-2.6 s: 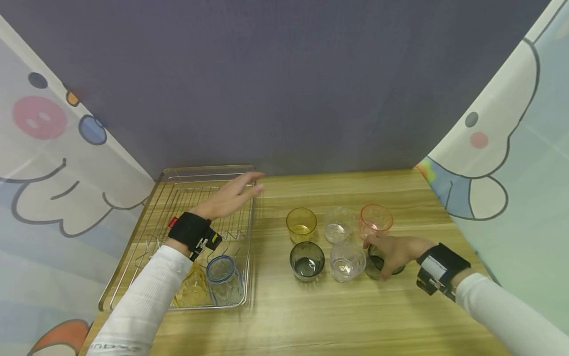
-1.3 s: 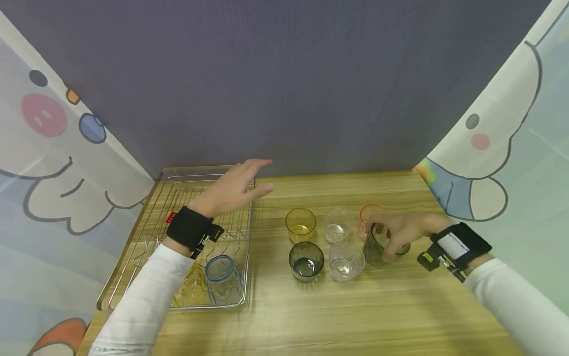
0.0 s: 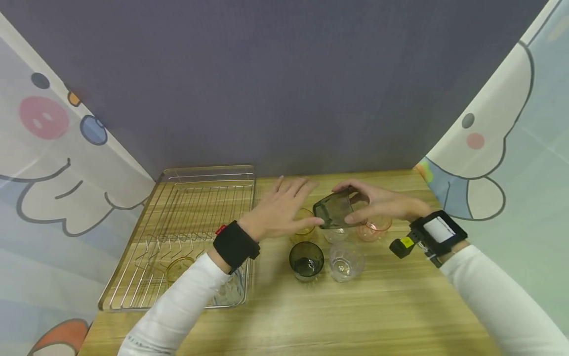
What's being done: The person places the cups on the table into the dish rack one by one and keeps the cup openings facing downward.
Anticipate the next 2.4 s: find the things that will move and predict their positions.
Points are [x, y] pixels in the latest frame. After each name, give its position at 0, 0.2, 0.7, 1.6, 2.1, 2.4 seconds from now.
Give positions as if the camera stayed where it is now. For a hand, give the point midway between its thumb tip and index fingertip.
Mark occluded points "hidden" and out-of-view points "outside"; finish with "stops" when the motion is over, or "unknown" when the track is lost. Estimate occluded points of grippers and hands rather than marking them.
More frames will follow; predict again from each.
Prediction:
smoky gray glass cup: [338, 209] [334, 206] [330, 202] [314, 201] [311, 199] [299, 195]
left hand: [320, 202] [326, 203] [328, 201] [303, 183] [298, 181] [285, 178]
right hand: [342, 206] [340, 202] [336, 196] [320, 194] [318, 191] [332, 184]

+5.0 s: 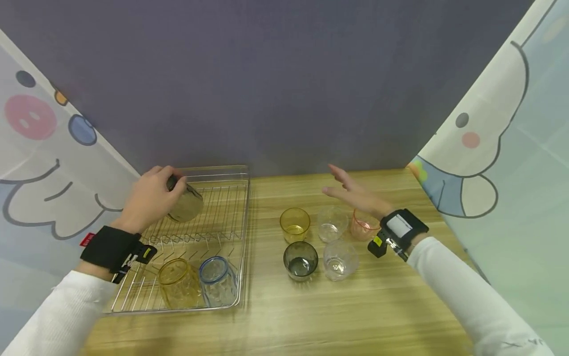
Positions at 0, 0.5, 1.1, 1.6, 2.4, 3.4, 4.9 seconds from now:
smoky gray glass cup: [184, 200] [158, 220] [145, 246] [139, 262] [131, 279] [141, 287] [147, 288]
left hand: [176, 179] [150, 199] [152, 226] [146, 244] [140, 256] [148, 267] [139, 272]
right hand: [327, 175] [302, 185] [283, 202] [277, 210] [273, 217] stops

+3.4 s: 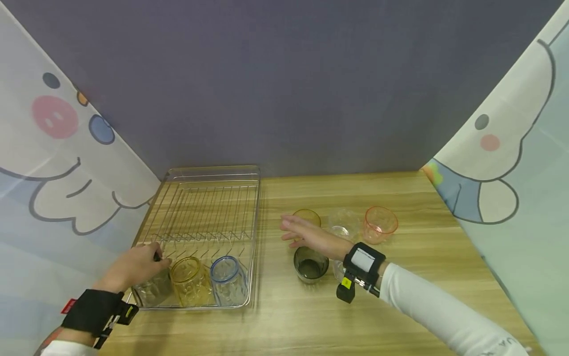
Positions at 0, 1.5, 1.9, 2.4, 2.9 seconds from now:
left hand: [160, 264] [151, 268] [159, 263] [169, 223] [200, 183]
right hand: [281, 221] [281, 221] [283, 222] [318, 200] [344, 185]

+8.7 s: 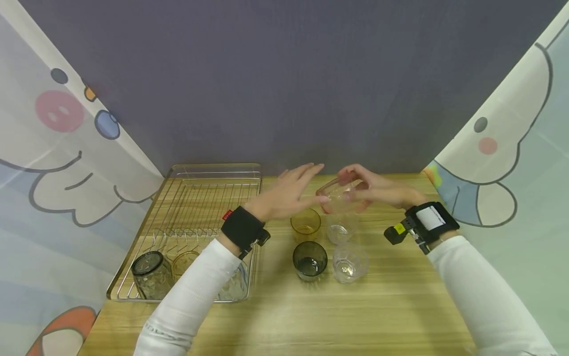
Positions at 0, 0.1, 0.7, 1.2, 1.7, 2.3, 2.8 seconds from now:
pink glass cup: [340, 195] [337, 195] [331, 194] [322, 196] [312, 197] [309, 194] [288, 184]
left hand: [326, 182] [329, 187] [327, 184] [314, 178] [300, 182] [295, 177] [274, 169]
right hand: [343, 187] [341, 186] [330, 185] [324, 183] [316, 185] [322, 178] [336, 169]

